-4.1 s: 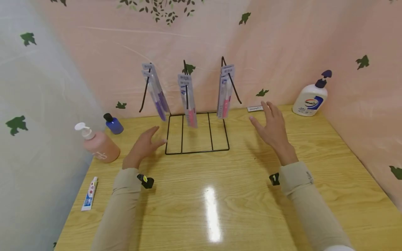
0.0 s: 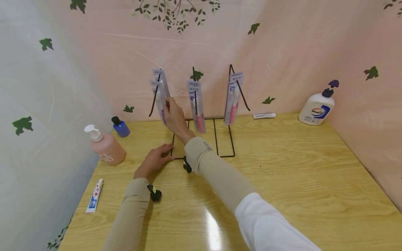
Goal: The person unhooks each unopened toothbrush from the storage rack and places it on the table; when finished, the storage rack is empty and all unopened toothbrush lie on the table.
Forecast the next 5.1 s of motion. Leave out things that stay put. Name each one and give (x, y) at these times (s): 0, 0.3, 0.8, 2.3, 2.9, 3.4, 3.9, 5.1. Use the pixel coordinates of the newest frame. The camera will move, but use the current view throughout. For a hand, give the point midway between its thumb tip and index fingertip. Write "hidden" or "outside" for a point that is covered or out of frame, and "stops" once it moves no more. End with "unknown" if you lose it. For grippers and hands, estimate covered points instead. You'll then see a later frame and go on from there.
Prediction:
packaged purple toothbrush: (160, 103) (160, 106) (165, 114) (172, 128) (173, 135) (174, 136) (188, 141) (242, 146)
right hand: (164, 103) (165, 105) (169, 108) (174, 122) (174, 126) (175, 129) (190, 135) (244, 139)

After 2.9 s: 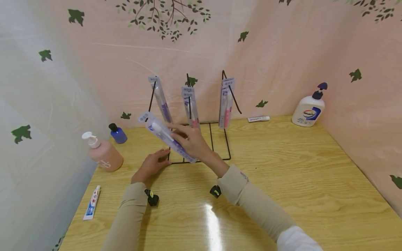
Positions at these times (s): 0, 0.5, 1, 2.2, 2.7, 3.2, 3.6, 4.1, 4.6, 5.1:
packaged purple toothbrush: (168, 137) (168, 139) (182, 143) (235, 147) (244, 146) (244, 145) (245, 148) (246, 151) stops
right hand: (169, 129) (170, 132) (185, 138) (238, 141) (247, 136) (247, 136) (247, 138) (247, 140) (249, 142) (242, 138)

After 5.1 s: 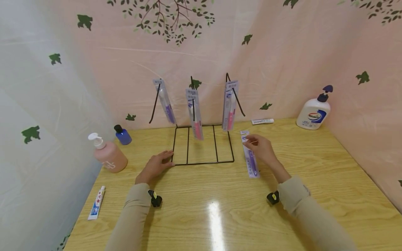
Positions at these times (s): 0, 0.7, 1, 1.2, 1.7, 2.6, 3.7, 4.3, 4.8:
right hand: (245, 140) (212, 140) (194, 139) (185, 137) (171, 126) (166, 113) (169, 100) (167, 100) (166, 98)

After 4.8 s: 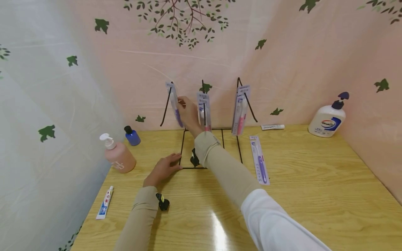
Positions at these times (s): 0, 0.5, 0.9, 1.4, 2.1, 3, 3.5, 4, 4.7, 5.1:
packaged purple toothbrush: (175, 105) (176, 111) (176, 115) (175, 122) (177, 129) (179, 140) (180, 146) (180, 149) (189, 152) (207, 156)
right hand: (177, 101) (179, 102) (178, 105) (177, 111) (178, 118) (180, 128) (180, 134) (179, 137) (189, 142) (207, 146)

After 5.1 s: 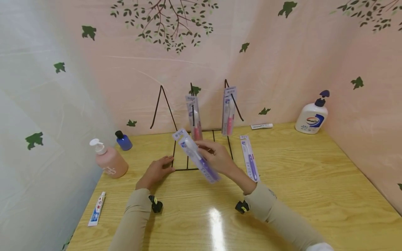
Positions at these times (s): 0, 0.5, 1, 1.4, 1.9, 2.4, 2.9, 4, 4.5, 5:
packaged purple toothbrush: (196, 155) (225, 155) (254, 155) (263, 155) (261, 155) (261, 158) (261, 159) (259, 157) stops
right hand: (197, 146) (229, 145) (258, 142) (266, 139) (265, 142) (264, 145) (265, 146) (228, 138) (204, 128) (198, 122)

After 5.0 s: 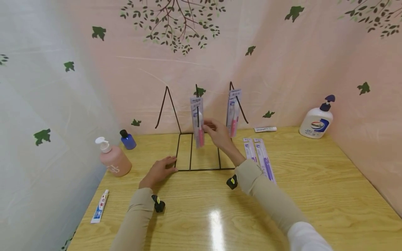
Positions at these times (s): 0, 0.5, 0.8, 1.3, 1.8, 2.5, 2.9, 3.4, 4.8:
packaged pink toothbrush: (198, 125) (199, 127) (201, 131) (204, 141) (205, 149) (231, 156) (259, 157) (279, 157) (279, 162)
right hand: (203, 123) (203, 125) (205, 128) (207, 137) (208, 144) (236, 152) (263, 149) (281, 146) (275, 146)

